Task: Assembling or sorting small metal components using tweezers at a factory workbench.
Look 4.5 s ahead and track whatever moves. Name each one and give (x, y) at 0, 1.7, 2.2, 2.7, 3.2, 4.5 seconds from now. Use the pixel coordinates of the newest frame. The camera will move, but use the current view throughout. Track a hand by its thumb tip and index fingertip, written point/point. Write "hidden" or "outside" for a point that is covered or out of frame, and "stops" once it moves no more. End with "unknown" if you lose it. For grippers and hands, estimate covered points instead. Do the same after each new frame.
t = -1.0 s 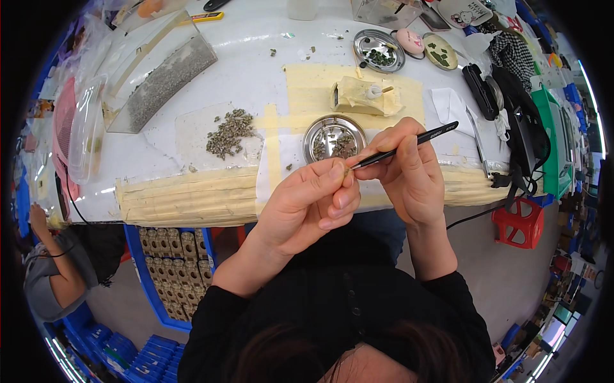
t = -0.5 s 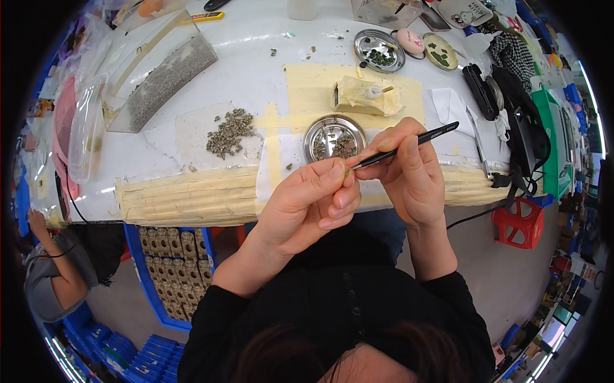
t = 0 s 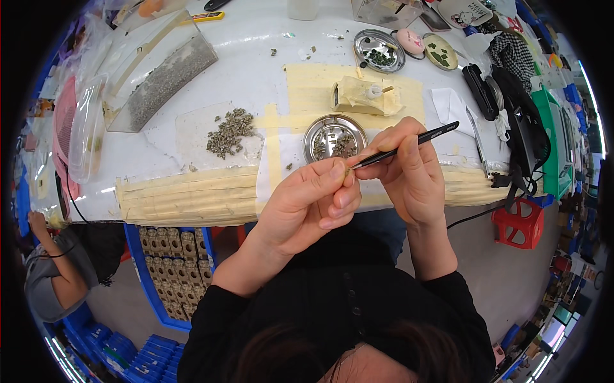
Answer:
black tweezers: hidden (410, 143) (418, 142) (440, 165) (449, 170) (445, 193)
small metal component: (349, 169) (351, 170) (354, 170) (364, 179) (376, 188) (365, 206)
left hand: (333, 160)/(352, 179) (336, 159)/(350, 184) (338, 166)/(347, 178) (357, 180)/(348, 175) (368, 191)/(363, 183) (357, 207)/(354, 197)

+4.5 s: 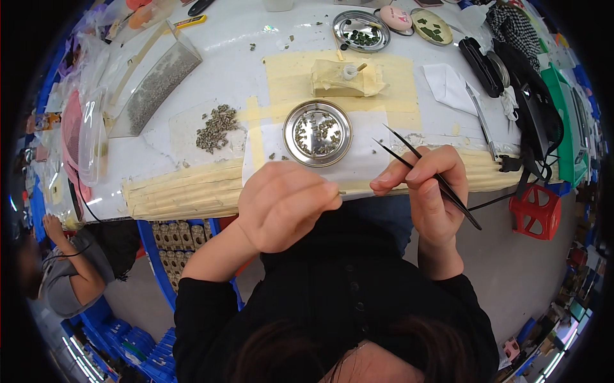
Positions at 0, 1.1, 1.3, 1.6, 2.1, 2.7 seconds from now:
black tweezers: (432, 176) (424, 176) (430, 177) (438, 180) (443, 182) (489, 167)
small metal component: (342, 192) (356, 150) (353, 147) (346, 152) (371, 160) (396, 168)
left hand: (334, 193)/(327, 183) (337, 146)/(359, 159) (339, 145)/(360, 156) (340, 148)/(349, 160) unknown
right hand: (424, 188)/(413, 173) (408, 187)/(411, 157) (420, 191)/(418, 159) (431, 204)/(427, 166) (439, 215)/(432, 171) (489, 172)/(481, 148)

